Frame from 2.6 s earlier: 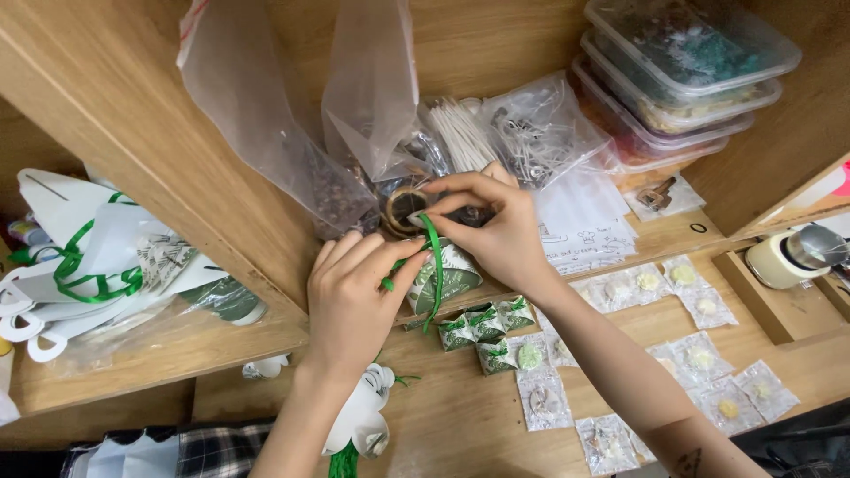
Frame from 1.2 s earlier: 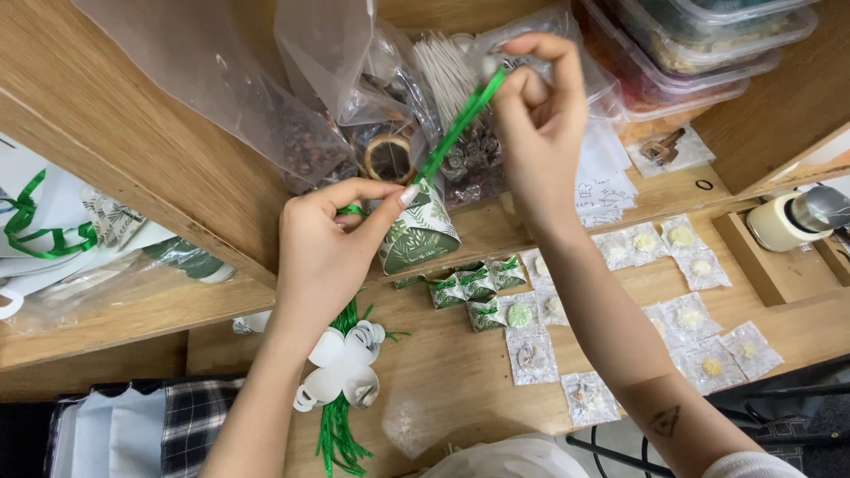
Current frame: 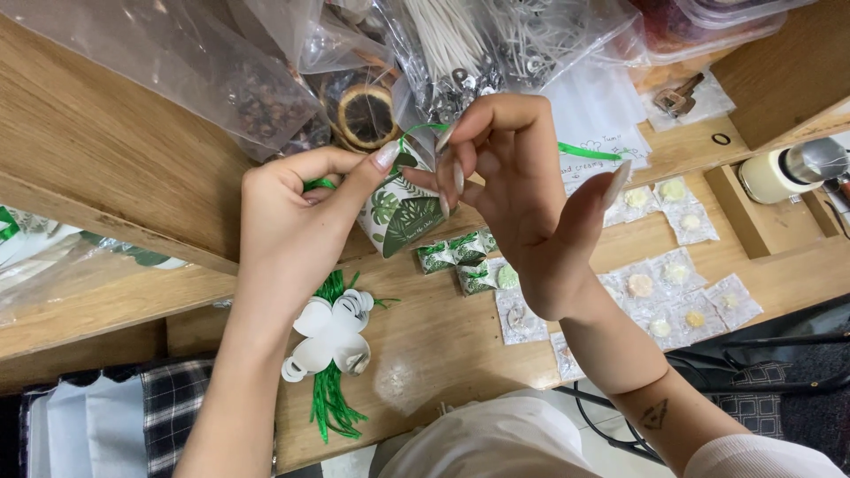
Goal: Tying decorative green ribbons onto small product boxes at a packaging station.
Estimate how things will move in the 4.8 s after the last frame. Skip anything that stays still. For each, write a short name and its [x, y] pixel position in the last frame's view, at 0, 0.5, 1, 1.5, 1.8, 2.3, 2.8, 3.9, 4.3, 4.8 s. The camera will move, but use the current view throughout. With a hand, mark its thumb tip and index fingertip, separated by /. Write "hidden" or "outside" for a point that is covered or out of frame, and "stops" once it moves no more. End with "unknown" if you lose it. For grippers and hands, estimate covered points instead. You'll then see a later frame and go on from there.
green and white leaf-patterned gift box: [401, 208] [402, 206] [410, 204] [388, 202] [380, 200] [388, 209] [397, 209] [399, 204] [401, 202] [410, 203]
green satin ribbon: [414, 133] [397, 195] [405, 193] [395, 193] [381, 185] [401, 143] [393, 143] [426, 107] [438, 150] [413, 156]
left hand: [380, 162]/[390, 168] [385, 164]/[391, 168] [394, 160]/[399, 164] [384, 152]/[387, 163] [376, 150]/[381, 161] [382, 184]/[381, 147] [376, 179]/[375, 150] [384, 151]/[380, 154] [386, 146]/[378, 157] [393, 144]/[386, 160]
right hand: [624, 165]/[467, 141] [609, 272]/[447, 234] [478, 398]/[464, 385] [430, 214]/[382, 209] [408, 215]/[372, 212] [411, 122]/[410, 107] [392, 103]/[389, 84] [449, 73]/outside [676, 84]/[676, 52] [615, 159]/[494, 141]

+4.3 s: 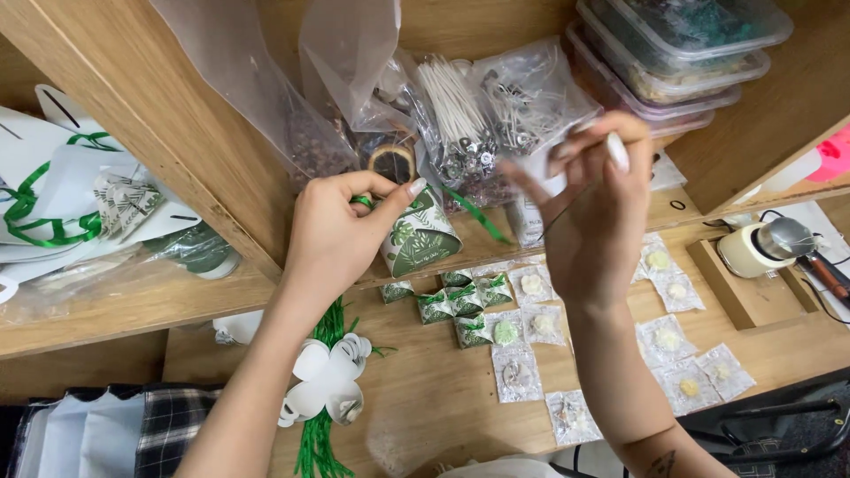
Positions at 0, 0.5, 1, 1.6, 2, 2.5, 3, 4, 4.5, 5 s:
green and white leaf-patterned gift box: [420, 235] [427, 235] [427, 241] [436, 255] [476, 287] [532, 353] [457, 446] outside outside outside
green satin ribbon: [452, 197] [432, 200] [374, 203] [382, 215] [472, 284] [520, 347] [442, 444] outside outside outside
left hand: [412, 190]/[404, 199] [418, 189]/[410, 202] [421, 188]/[412, 205] [425, 198]/[423, 211] [456, 232]/[453, 247] [507, 316]/[505, 325] [441, 415]/[434, 419] outside outside outside
right hand: [617, 154]/[617, 135] [576, 198]/[494, 187] [543, 210]/[468, 186] [576, 189]/[491, 190] [746, 378]/[578, 357] outside outside outside outside outside

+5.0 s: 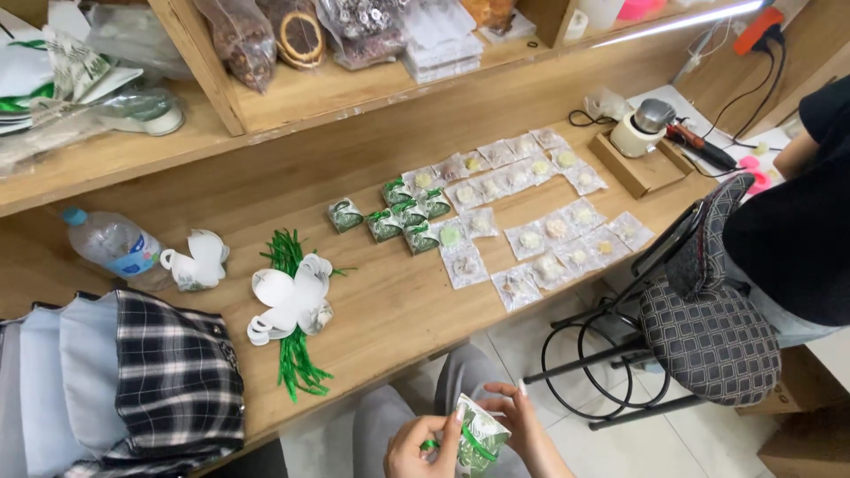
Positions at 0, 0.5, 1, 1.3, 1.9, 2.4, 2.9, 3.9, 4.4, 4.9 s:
green and white leaf-patterned gift box: [478, 436] [485, 433] [466, 435] [442, 440] [454, 420] [424, 386] [404, 345] [407, 342] [398, 340] [400, 338]
green satin ribbon: [471, 439] [482, 437] [465, 440] [449, 447] [457, 424] [427, 377] [406, 339] [409, 335] [400, 332] [400, 330]
left hand: [456, 416]/[449, 420] [473, 416]/[464, 424] [454, 420]/[447, 429] [431, 424]/[423, 432] [449, 406]/[438, 418] [408, 361]/[409, 371] [402, 331]/[397, 338] [399, 328]/[388, 336] [388, 312]/[390, 328] [396, 343]/[397, 328]
right hand: [520, 387]/[487, 386] [509, 401]/[467, 404] [508, 420]/[466, 438] [490, 435]/[476, 475] [467, 435]/[466, 466] [447, 387]/[443, 409] [425, 331]/[428, 342] [421, 323]/[424, 328] [410, 314]/[410, 313] [419, 331]/[414, 317]

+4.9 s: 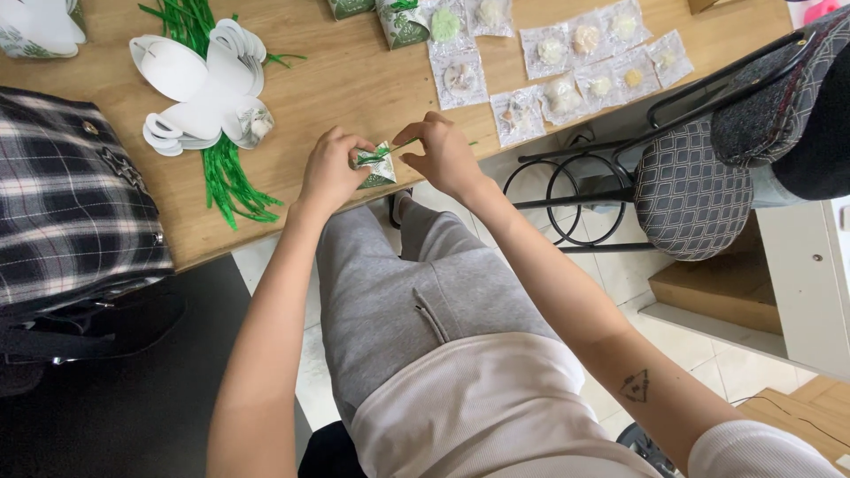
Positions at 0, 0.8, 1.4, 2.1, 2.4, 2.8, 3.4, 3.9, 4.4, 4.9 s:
green and white leaf-patterned gift box: [375, 166] [372, 149] [372, 149] [372, 142] [412, 173] [485, 336] [492, 362] stops
green satin ribbon: [376, 155] [377, 144] [376, 142] [378, 124] [404, 155] [468, 291] [485, 328] [484, 330] [487, 301] [477, 341]
left hand: [369, 171]/[371, 152] [371, 156]/[366, 149] [370, 155]/[369, 152] [372, 152]/[369, 148] [396, 170]/[396, 161] [459, 305]/[458, 304] [474, 348]/[471, 334] [476, 347]/[468, 319] [481, 341]/[477, 332] [484, 336]/[468, 344]
right hand: [403, 161]/[398, 142] [396, 135]/[399, 129] [396, 141]/[398, 134] [403, 133]/[379, 97] [412, 140]/[396, 122] [462, 272]/[456, 286] [477, 314]/[487, 310] [473, 318]/[485, 310] [469, 323]/[481, 313] [620, 262]/[569, 284]

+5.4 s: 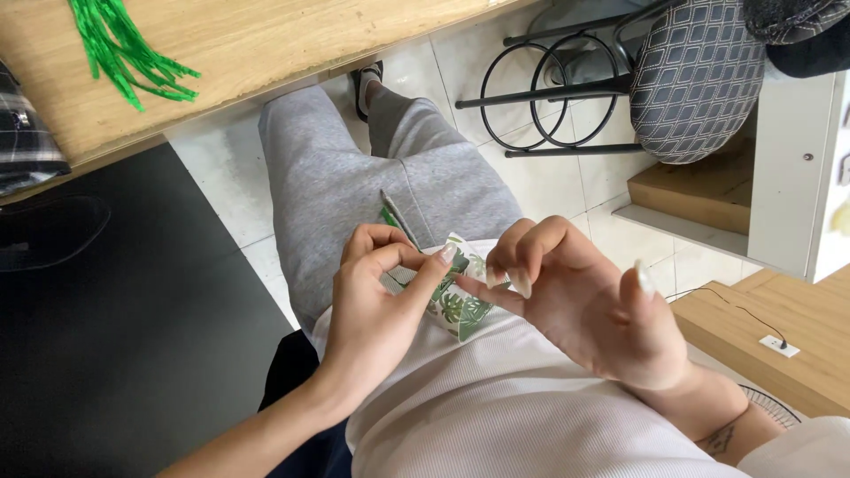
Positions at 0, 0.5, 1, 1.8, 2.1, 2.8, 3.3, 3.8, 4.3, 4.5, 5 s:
green satin ribbon: [393, 223] [392, 231] [394, 235] [438, 279] [428, 286] [438, 280] [440, 285] [437, 282] [434, 285] stops
left hand: [446, 263]/[433, 277] [435, 259]/[423, 282] [433, 262]/[424, 285] [437, 261]/[427, 279] [432, 268]/[415, 284] [435, 266]/[417, 284] stops
right hand: [641, 271]/[532, 285] [632, 298]/[512, 297] [605, 280]/[492, 293] [638, 212]/[521, 255] [615, 238]/[503, 268] [591, 213]/[503, 245] [583, 221]/[495, 246] [608, 225]/[510, 254] [538, 263]/[500, 245] [473, 301]/[476, 239] [454, 293]/[463, 234]

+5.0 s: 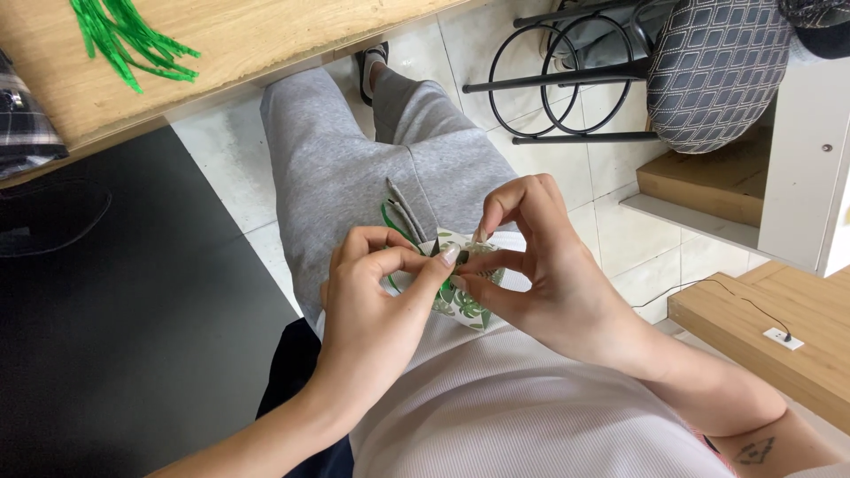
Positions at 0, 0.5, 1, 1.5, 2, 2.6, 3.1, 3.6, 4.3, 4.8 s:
green and white leaf-patterned gift box: [466, 281] [466, 283] [476, 272] [484, 94] hidden hidden hidden hidden hidden hidden
green satin ribbon: [449, 283] [455, 279] [492, 216] [475, 25] hidden hidden hidden hidden hidden hidden
left hand: [448, 262]/[432, 277] [453, 262]/[435, 275] [452, 244]/[435, 256] [452, 49]/[417, 57] unknown
right hand: [467, 285]/[478, 223] [486, 283]/[510, 227] [849, 120]/[798, 53] outside unknown

